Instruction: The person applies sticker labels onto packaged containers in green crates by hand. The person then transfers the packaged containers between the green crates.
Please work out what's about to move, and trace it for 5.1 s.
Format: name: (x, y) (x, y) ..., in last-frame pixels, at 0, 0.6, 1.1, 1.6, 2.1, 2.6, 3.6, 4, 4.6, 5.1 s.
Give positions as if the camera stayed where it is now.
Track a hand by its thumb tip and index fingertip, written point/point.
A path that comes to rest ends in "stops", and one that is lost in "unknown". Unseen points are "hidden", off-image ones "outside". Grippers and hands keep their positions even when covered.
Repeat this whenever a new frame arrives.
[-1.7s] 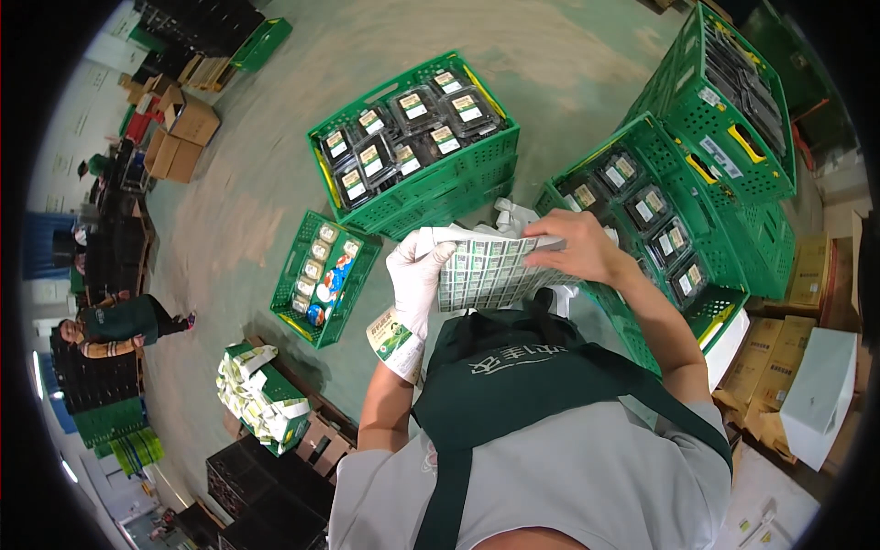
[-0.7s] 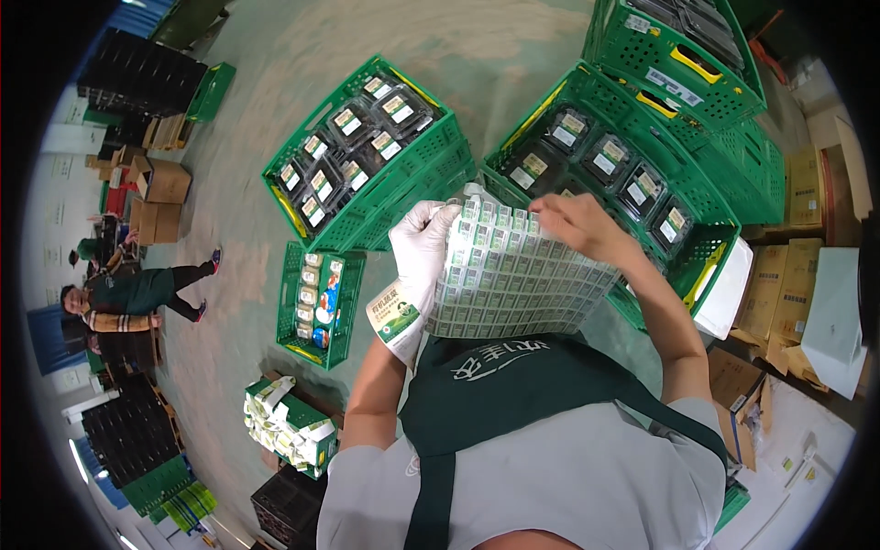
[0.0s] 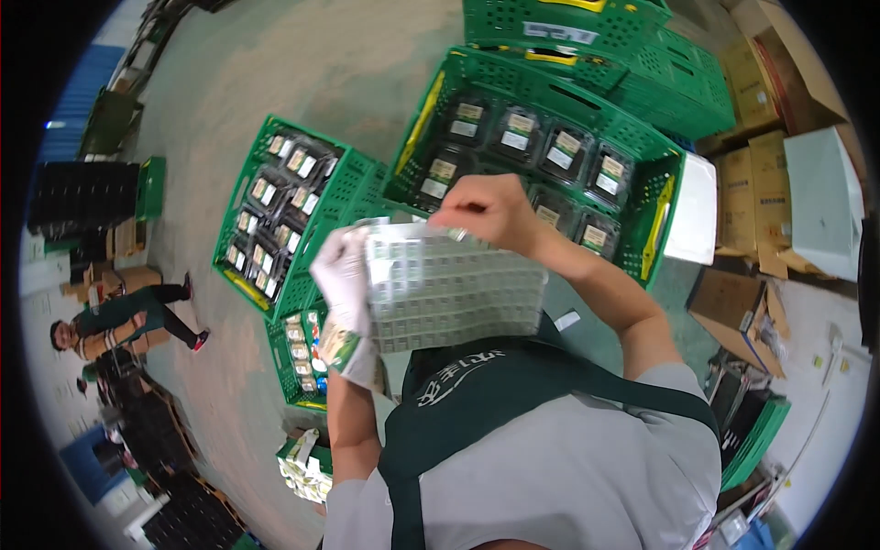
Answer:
sheet of small sticker labels: (451, 286) (379, 253) (381, 245) (358, 267) (358, 284) (414, 260) (419, 222) (419, 225) (426, 215) (441, 203)
long strip of product labels: (346, 352) (325, 368) (329, 366) (331, 390) (342, 404) (340, 362) (333, 308) (341, 312) (334, 295) (332, 262)
left hand: (363, 230)/(364, 229) (273, 246)/(285, 239) (271, 245)/(280, 236) (256, 287)/(265, 280) (263, 306)/(269, 304) (335, 252)/(340, 253) (345, 200)/(348, 203) (339, 209)/(342, 211) (344, 186)/(346, 189) (369, 167)/(344, 147)
right hand: (445, 221)/(450, 215) (601, 227)/(605, 230) (554, 207)/(560, 206) (514, 190)/(522, 188) (480, 179)/(490, 172) (452, 158)/(452, 152) (472, 104)/(475, 107) (491, 106)/(499, 111) (511, 122)/(516, 122) (481, 160)/(482, 147)

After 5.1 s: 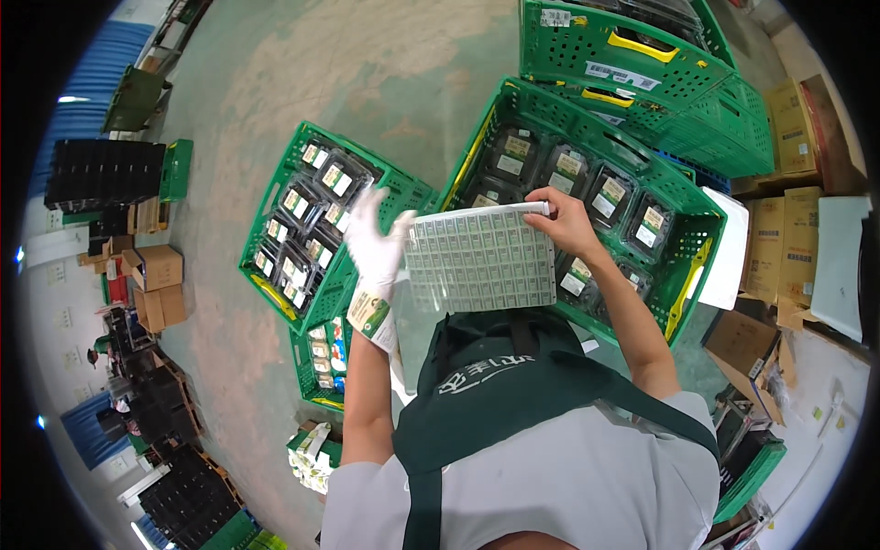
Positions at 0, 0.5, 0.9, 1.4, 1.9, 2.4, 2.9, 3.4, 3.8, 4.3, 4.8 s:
sheet of small sticker labels: (481, 258) (508, 272) (495, 273) (474, 300) (452, 327) (441, 321) (470, 292) (424, 269) (420, 279) (427, 301) (449, 341)
long strip of product labels: (370, 315) (424, 308) (430, 318) (420, 322) (414, 342) (402, 345) (366, 349) (292, 379) (283, 373) (273, 363) (297, 394)
left hand: (410, 216)/(384, 193) (505, 243)/(505, 236) (520, 248)/(513, 246) (505, 255)/(499, 252) (483, 261)/(479, 259) (465, 257)/(460, 256) (421, 260)/(420, 260) (296, 305)/(298, 298) (276, 302)/(278, 293) (275, 302)/(277, 295) (293, 338)/(296, 335)
right hand: (527, 218)/(528, 202) (531, 234)/(538, 230) (548, 250)/(548, 228) (574, 202)/(573, 201) (612, 185)/(619, 192) (653, 207)/(662, 215) (461, 234)/(456, 205) (313, 285)/(317, 273) (277, 292)/(269, 284) (277, 282)/(271, 286) (298, 258)/(302, 257)

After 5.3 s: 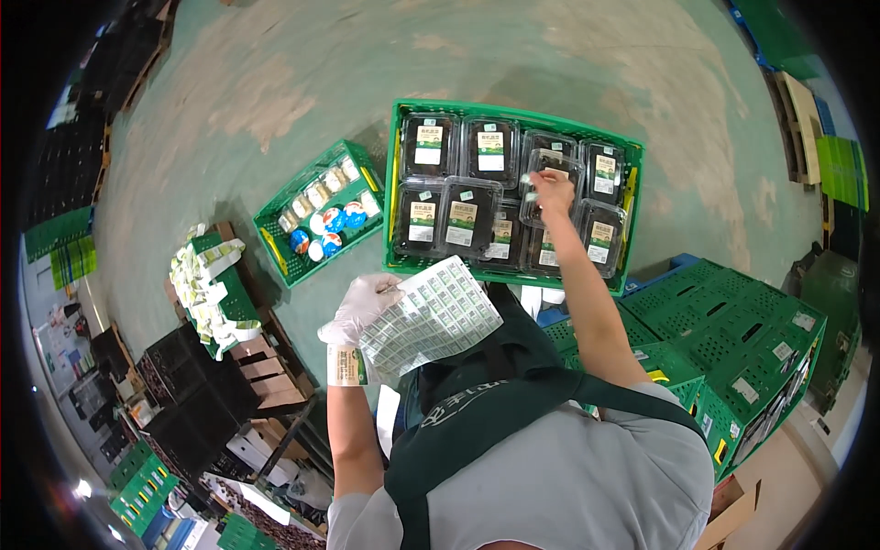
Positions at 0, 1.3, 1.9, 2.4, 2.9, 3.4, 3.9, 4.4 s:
sheet of small sticker labels: (429, 316) (552, 307) (551, 549) (429, 419) stops
green crate with yellow handles: (619, 371) (619, 371) (619, 371) (614, 415) (615, 411) (617, 354) (538, 202) (522, 203)
long strip of product labels: (346, 364) (401, 389) hidden hidden (527, 381) (455, 379) (339, 318) (339, 315)
left hand: (401, 297)/(402, 289) (492, 296)/(497, 280) outside outside/(593, 539) (602, 369)/(612, 358) (540, 326)/(553, 303) (367, 234)/(355, 222) (346, 227)/(334, 218)
right hand: (530, 173)/(538, 175) (613, 222)/(622, 218) (618, 402)/(620, 403) (604, 478)/(607, 481) (594, 479)/(585, 482) (646, 437)/(639, 437) (684, 251)/(682, 256) (668, 226)/(675, 222)

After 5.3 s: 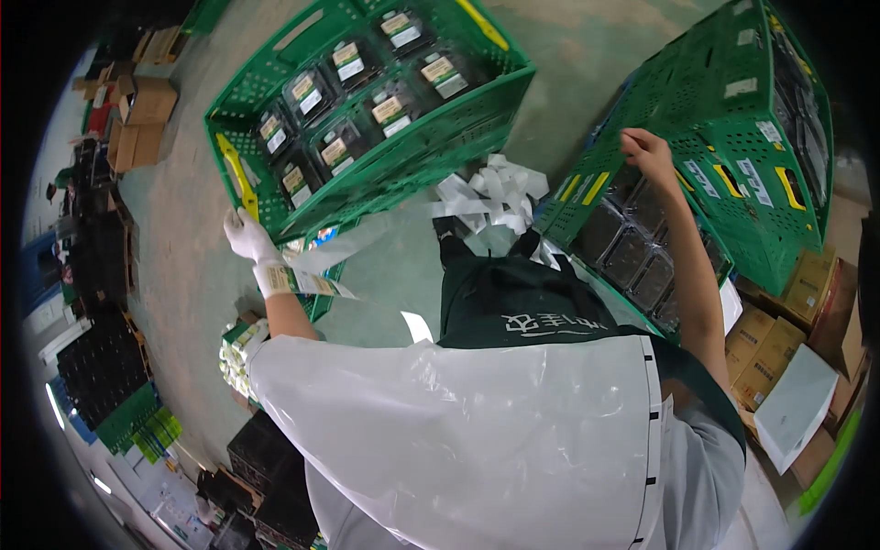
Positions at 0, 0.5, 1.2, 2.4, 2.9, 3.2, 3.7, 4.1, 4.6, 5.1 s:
green crate with yellow handles: (360, 113) (364, 88) stops
green crate with yellow handles: (781, 124) (781, 124) (781, 124) (781, 124) (782, 125) (784, 120) (768, 181) (727, 215) (644, 245) (626, 248)
long strip of product labels: (278, 279) (356, 294) (289, 300) hidden hidden hidden (487, 163) (590, 133) (532, 215) (487, 276)
clear clamshell container of dark produce: hidden hidden hidden hidden (808, 159) (808, 159) (808, 159) (808, 159) (808, 159) (764, 234)
left hand: (240, 209)/(232, 211) (300, 199)/(274, 206) (250, 233)/(255, 240) (274, 231)/(257, 246) (349, 141)/(329, 126) (369, 153)/(356, 138) (630, 75)/(618, 48) (716, 122)/(694, 121) (573, 245)/(559, 229) (553, 249)/(543, 241)
right hand: (623, 137)/(620, 132) (771, 211)/(767, 205) (581, 72)/(577, 66) (596, 62)/(590, 68) (799, 180)/(790, 175) (789, 173)/(791, 174) (755, 288)/(750, 301) (687, 354)/(687, 364) (640, 383)/(640, 385) (651, 371)/(649, 372)

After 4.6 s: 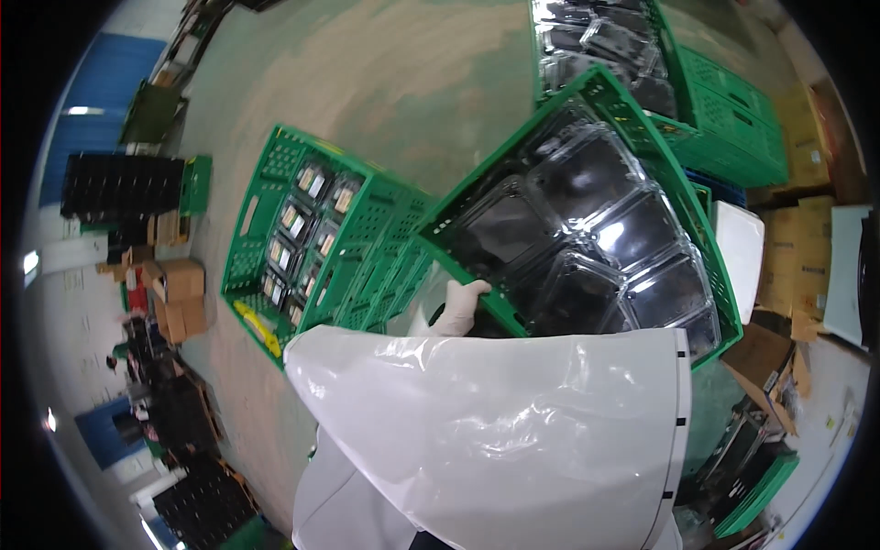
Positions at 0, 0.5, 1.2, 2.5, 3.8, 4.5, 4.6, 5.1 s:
long strip of product labels: (438, 280) (447, 338) (443, 293) (312, 369) hidden hidden hidden (475, 273)
clear clamshell container of dark produce: (577, 296) (577, 296) (549, 269) (347, 254) hidden hidden hidden (289, 319)
clear clamshell container of dark produce: (667, 296) (665, 298) (662, 303) (467, 176) (326, 242) stops
clear clamshell container of dark produce: (601, 20) (601, 20) (601, 20) (574, 203) hidden hidden hidden (308, 283)
left hand: (488, 285)/(476, 276) (490, 293)/(483, 289) (537, 259)/(526, 218) (305, 271)/(298, 272) (317, 262)/(301, 242) (349, 212)/(347, 200) (434, 223)/(432, 211) (558, 277)/(551, 255)
right hand: (670, 369)/(670, 371) (679, 351)/(677, 353) (667, 280)/(690, 272) (468, 173)/(483, 155) (475, 214)/(479, 204) (606, 313)/(627, 319) (602, 316)/(628, 319) (607, 322)/(627, 324)

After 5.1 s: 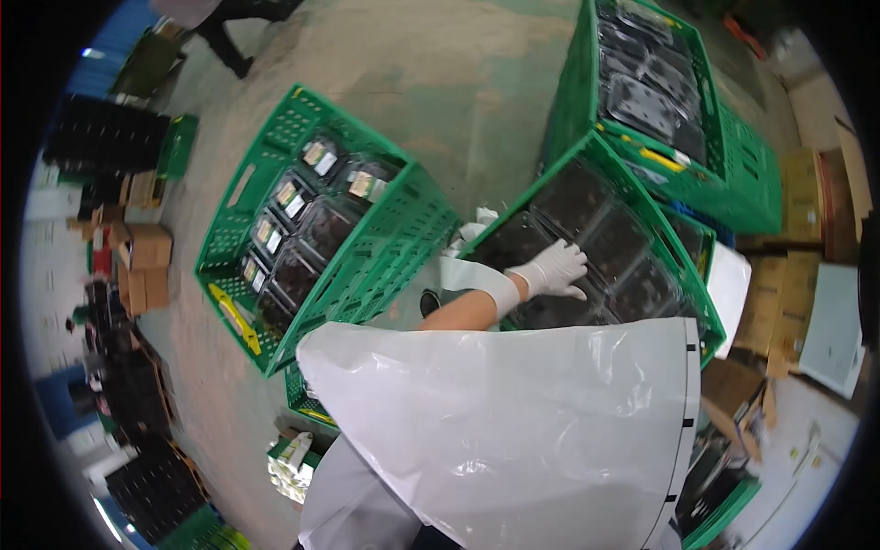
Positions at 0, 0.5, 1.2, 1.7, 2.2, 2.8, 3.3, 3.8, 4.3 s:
long strip of product labels: (492, 286) hidden hidden (236, 369) (271, 326) (282, 289) hidden hidden hidden
clear clamshell container of dark produce: (274, 311) (274, 311) (274, 311) (274, 311) (274, 311) hidden hidden hidden (263, 325)
clear clamshell container of dark produce: hidden hidden hidden (201, 266) (253, 237) hidden hidden (286, 195) (286, 195)
clear clamshell container of dark produce: hidden hidden hidden (186, 309) (228, 277) (253, 237) stops
clear clamshell container of dark produce: hidden hidden (651, 110) (273, 179) (292, 195) hidden hidden (323, 141) (323, 141)
clear clamshell container of dark produce: hidden hidden hidden hidden hidden hidden (622, 379) (684, 337) (464, 158)
left hand: (579, 297)/(572, 274) (580, 260)/(574, 259) (526, 272)/(506, 257) (227, 266)/(215, 283) (253, 233)/(237, 227) (311, 175)/(287, 153) (324, 187)/(310, 172) (284, 248)/(278, 238) (272, 331)/(263, 324)
right hand: (618, 344)/(634, 347) (634, 344)/(649, 352) (717, 135)/(737, 150) (262, 174)/(266, 149) (292, 179)/(282, 166) (629, 304)/(634, 302) (621, 343)/(619, 350) (675, 352)/(676, 354) (506, 164)/(524, 180)

